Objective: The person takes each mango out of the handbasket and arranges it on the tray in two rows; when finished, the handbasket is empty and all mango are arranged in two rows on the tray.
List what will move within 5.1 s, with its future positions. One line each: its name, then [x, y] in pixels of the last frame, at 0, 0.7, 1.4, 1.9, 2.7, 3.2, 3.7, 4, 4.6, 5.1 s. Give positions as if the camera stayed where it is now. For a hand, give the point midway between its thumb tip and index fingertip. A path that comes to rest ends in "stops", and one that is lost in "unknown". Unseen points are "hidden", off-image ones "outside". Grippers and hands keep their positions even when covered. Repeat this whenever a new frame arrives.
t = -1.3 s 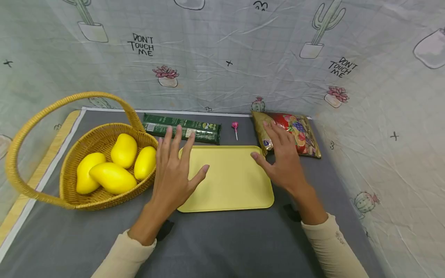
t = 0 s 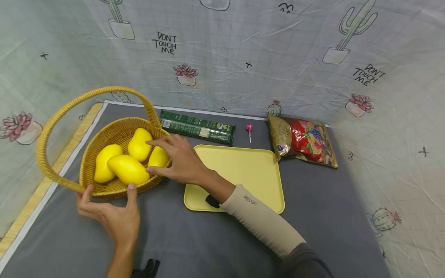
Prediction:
yellow mango: [129, 169] [125, 167] [123, 165] [131, 153] [195, 144] [207, 150] [206, 151] [212, 154] stops
right hand: [144, 158] [114, 167] [115, 165] [123, 152] [188, 144] [202, 149] [198, 149] [182, 147] [148, 155] [142, 161]

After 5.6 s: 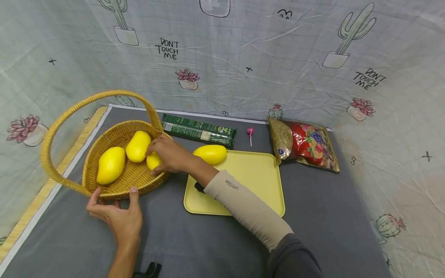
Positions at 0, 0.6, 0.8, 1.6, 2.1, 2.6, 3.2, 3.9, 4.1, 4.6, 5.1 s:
yellow mango: [154, 161] [150, 158] [150, 157] [167, 146] [200, 145] [231, 151] [242, 162] [245, 163] [247, 163] [250, 160] [251, 158]
right hand: [146, 165] [143, 160] [142, 159] [160, 150] [195, 149] [228, 155] [240, 165] [245, 167] [250, 169] [258, 165] [256, 162]

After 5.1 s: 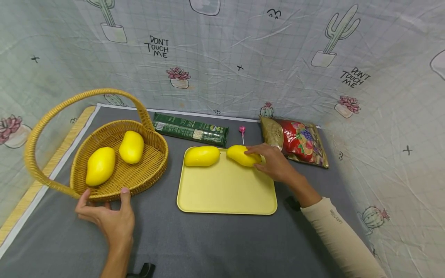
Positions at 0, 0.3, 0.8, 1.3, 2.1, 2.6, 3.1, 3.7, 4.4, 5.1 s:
yellow mango: [131, 147] [131, 147] [131, 147] [131, 147] [131, 147] [128, 145] [126, 146] [128, 152] [144, 148] [179, 160]
right hand: [248, 160] [246, 159] [222, 153] [181, 150] [130, 145] [120, 142] [120, 143] [121, 150] [137, 148] [176, 161]

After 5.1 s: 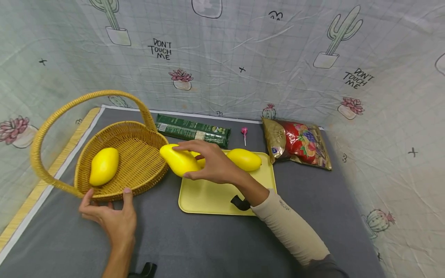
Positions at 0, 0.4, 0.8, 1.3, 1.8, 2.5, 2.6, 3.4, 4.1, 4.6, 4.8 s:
yellow mango: [180, 160] [198, 174] [200, 183] [198, 187] [202, 186] stops
yellow mango: [104, 166] [104, 166] [104, 166] [104, 166] [104, 166] [104, 166] [104, 166] [102, 167] [110, 162] [129, 151] [140, 150]
right hand: [177, 162] [196, 177] [199, 186] [194, 183] [158, 171] [109, 159] [106, 159] [92, 160] [100, 155] [121, 147] [133, 148]

